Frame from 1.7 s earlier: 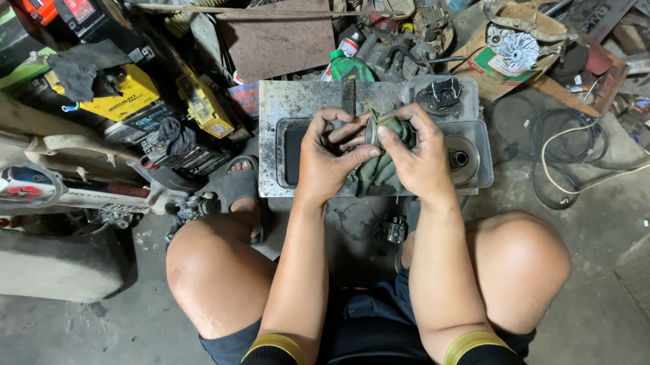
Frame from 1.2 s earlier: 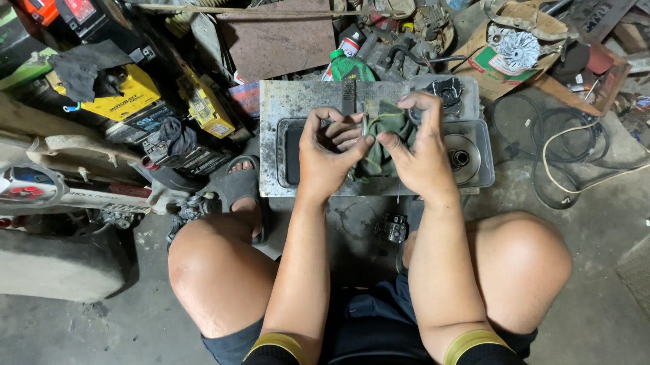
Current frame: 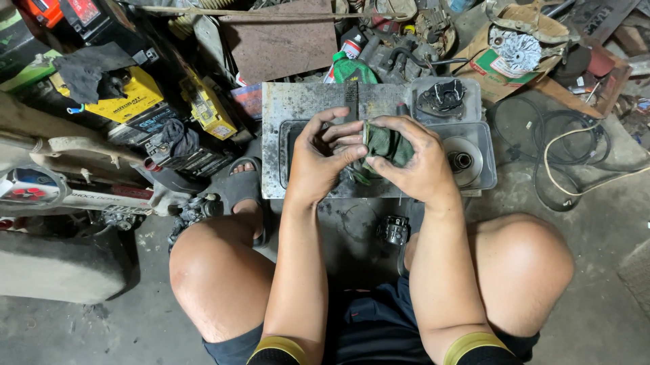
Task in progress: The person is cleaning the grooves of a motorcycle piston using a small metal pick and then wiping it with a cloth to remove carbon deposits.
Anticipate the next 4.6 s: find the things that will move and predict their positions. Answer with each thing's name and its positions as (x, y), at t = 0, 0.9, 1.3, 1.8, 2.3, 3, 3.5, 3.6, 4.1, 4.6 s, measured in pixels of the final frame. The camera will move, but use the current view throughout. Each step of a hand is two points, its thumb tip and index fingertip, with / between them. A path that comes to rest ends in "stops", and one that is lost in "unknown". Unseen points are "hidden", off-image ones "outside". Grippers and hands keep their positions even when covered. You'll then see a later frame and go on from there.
flanged metal sleeve: (369, 138) (370, 135) (373, 139) (366, 136) (366, 137) (385, 140) (378, 137) (378, 140) (381, 142) (390, 146)
green cloth rag: (386, 148) (386, 151) (389, 152) (381, 140) (381, 142) (399, 147) (393, 155) (393, 153) (385, 171) (399, 151)
left hand: (366, 152)/(345, 112) (372, 156)/(349, 123) (376, 162)/(356, 129) (378, 165)/(358, 119) (375, 164)/(357, 121) (395, 165)/(383, 118) (379, 156)/(368, 122) (382, 162)/(370, 124) (386, 171)/(375, 127) (395, 171)/(385, 129)
right hand: (372, 161)/(373, 125) (376, 149)/(380, 123) (386, 139)/(387, 123) (370, 151)/(378, 124) (369, 149)/(375, 126) (389, 137)/(397, 124) (378, 167)/(392, 136) (378, 166)/(392, 142) (379, 158)/(392, 140) (393, 138)/(404, 127)

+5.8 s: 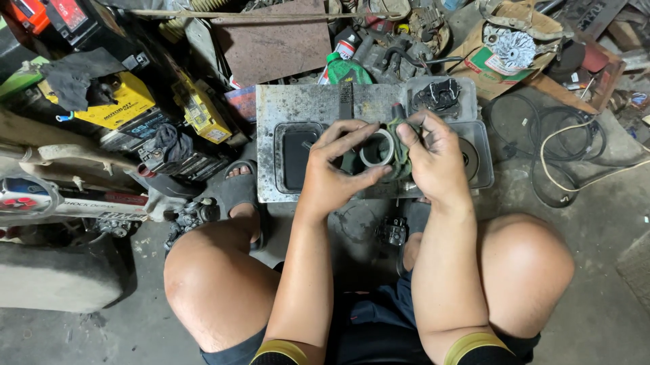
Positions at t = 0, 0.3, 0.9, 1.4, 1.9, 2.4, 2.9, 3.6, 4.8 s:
flanged metal sleeve: (377, 148) (367, 136) (377, 151) (369, 136) (372, 152) (376, 154) (367, 136) (373, 129) (379, 138)
green cloth rag: (399, 147) (398, 141) (393, 145) (384, 161) (385, 159) (389, 159) (388, 145) (380, 157) (389, 164)
left hand: (391, 167)/(377, 124) (378, 156)/(357, 110) (383, 173)/(380, 125) (386, 155)/(356, 132) (392, 176)/(370, 126) (396, 178)/(373, 129) (373, 155)/(339, 121) (363, 140)/(352, 112) (388, 161)/(364, 112)
right hand: (400, 128)/(400, 133) (402, 124)/(399, 124) (384, 136)/(394, 125) (379, 143)/(389, 137) (373, 155)/(391, 136) (376, 133)/(394, 128) (403, 124)/(398, 115) (374, 153)/(386, 119) (392, 130)/(386, 137)

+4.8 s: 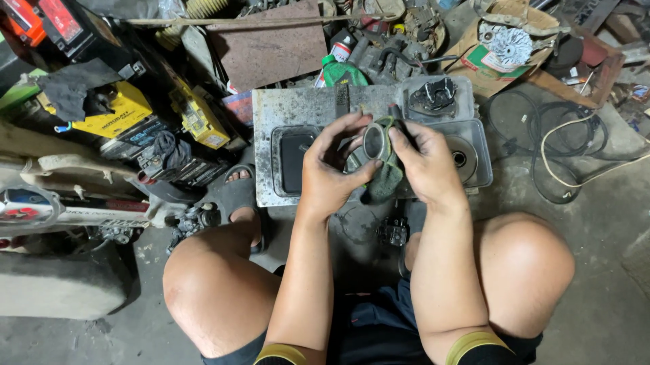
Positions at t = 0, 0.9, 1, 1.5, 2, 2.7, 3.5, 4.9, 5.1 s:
flanged metal sleeve: (375, 141) (375, 147) (377, 151) (372, 145) (385, 149) (373, 151) (374, 152) (379, 155) (379, 152)
green cloth rag: (386, 166) (389, 157) (391, 157) (392, 147) (393, 181) (388, 163) (392, 153) (399, 158) (396, 152)
left hand: (384, 164)/(359, 115) (383, 173)/(350, 112) (386, 176)/(355, 117) (359, 156)/(340, 113) (385, 173)/(360, 115) (368, 164)/(351, 125) (368, 169)/(343, 123) (371, 168)/(353, 124) (374, 168)/(351, 119)
right hand: (388, 132)/(383, 140) (380, 152)/(387, 133) (389, 139)/(391, 136) (381, 150)/(385, 132) (378, 143)/(386, 132) (383, 147)/(374, 136) (370, 149)/(375, 135) (379, 149)/(376, 141) (383, 146)/(376, 138)

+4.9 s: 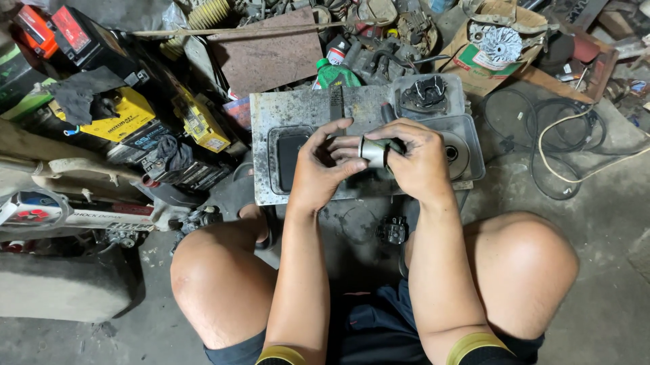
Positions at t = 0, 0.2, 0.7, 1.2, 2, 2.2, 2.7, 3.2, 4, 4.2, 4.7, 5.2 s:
flanged metal sleeve: (373, 152) (373, 149) (358, 137) (347, 127) (351, 141) (352, 143) (353, 142) (351, 135) (351, 139) (354, 140) (356, 146) (361, 150)
green cloth rag: (392, 155) (389, 149) (368, 162) (375, 155) (374, 150) (370, 150) (372, 158) (372, 156) (372, 151) (372, 159) (361, 161) (353, 168)
left hand: (365, 165)/(347, 122) (368, 165)/(345, 118) (358, 157)/(329, 120) (352, 149)/(319, 117) (366, 156)/(336, 122) (367, 158)/(339, 120) (365, 153)/(343, 129) (369, 152)/(336, 134) (331, 146)/(324, 131) (342, 149)/(329, 124) (339, 153)/(320, 117) (348, 160)/(325, 116)
right hand: (372, 147)/(369, 139) (376, 143)/(369, 136) (379, 137)/(382, 125) (388, 131)/(388, 124) (373, 126)/(379, 119) (367, 131)/(372, 124) (370, 141)/(375, 132) (368, 142)/(373, 130) (372, 131)/(369, 123) (372, 138)/(371, 124) (368, 137)/(360, 132) (370, 140)/(363, 133)

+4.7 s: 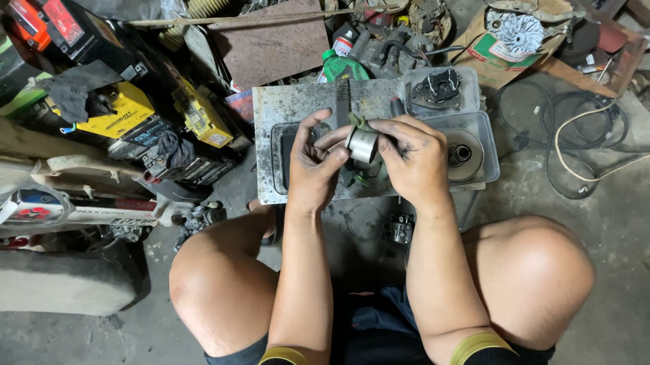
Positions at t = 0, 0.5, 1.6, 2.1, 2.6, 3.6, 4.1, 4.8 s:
flanged metal sleeve: (363, 144) (368, 148) (318, 118) (328, 114) (349, 117) (359, 136) (354, 133) (355, 130)
green cloth rag: (368, 160) (360, 167) (380, 136) (370, 132) (365, 139) (365, 143) (365, 133) (366, 149)
left hand: (345, 151)/(325, 112) (355, 158)/(330, 111) (295, 128)/(302, 114) (318, 127)/(315, 111) (343, 131)/(335, 118) (377, 153)/(364, 123) (368, 146)/(349, 117) (343, 134)/(334, 116)
right hand: (376, 135)/(367, 129) (377, 138)/(371, 131) (394, 123)/(399, 113) (388, 118)/(393, 109) (370, 125)/(370, 116) (375, 139)/(374, 132) (382, 133)/(377, 127) (378, 140)/(380, 116)

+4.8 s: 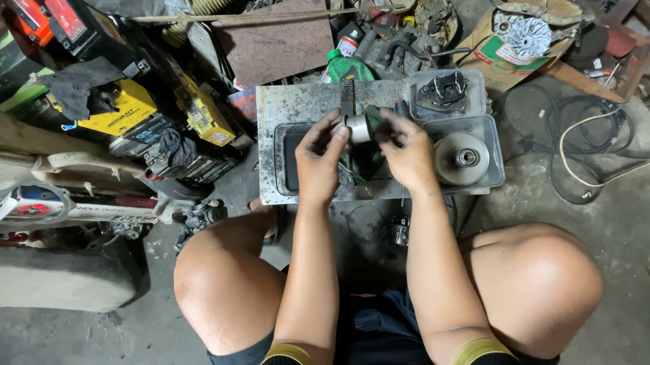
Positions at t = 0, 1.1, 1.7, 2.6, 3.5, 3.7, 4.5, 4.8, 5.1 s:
flanged metal sleeve: (356, 128) (393, 129) (469, 144) hidden (478, 142) stops
green cloth rag: (368, 147) (371, 140) (369, 133) stops
green-handled toothbrush: (350, 172) (350, 172) (350, 172) (350, 172) (342, 153) (339, 144) (337, 148) (335, 150) (333, 157)
left hand: (345, 131)/(335, 113) (345, 129)/(347, 130) (343, 132)/(346, 131) (306, 151)/(299, 146) (303, 163)/(300, 149) (307, 164)/(305, 149) (304, 157)/(308, 156) (300, 162)/(305, 164) (300, 165)/(305, 167)
right hand: (380, 138)/(382, 114) (386, 143)/(399, 115) (458, 156)/(491, 136) (444, 137)/(476, 119) (351, 170)/(351, 164) (355, 162)/(353, 156) (351, 164)/(349, 159) (350, 166)/(348, 160) (347, 172)/(344, 167)

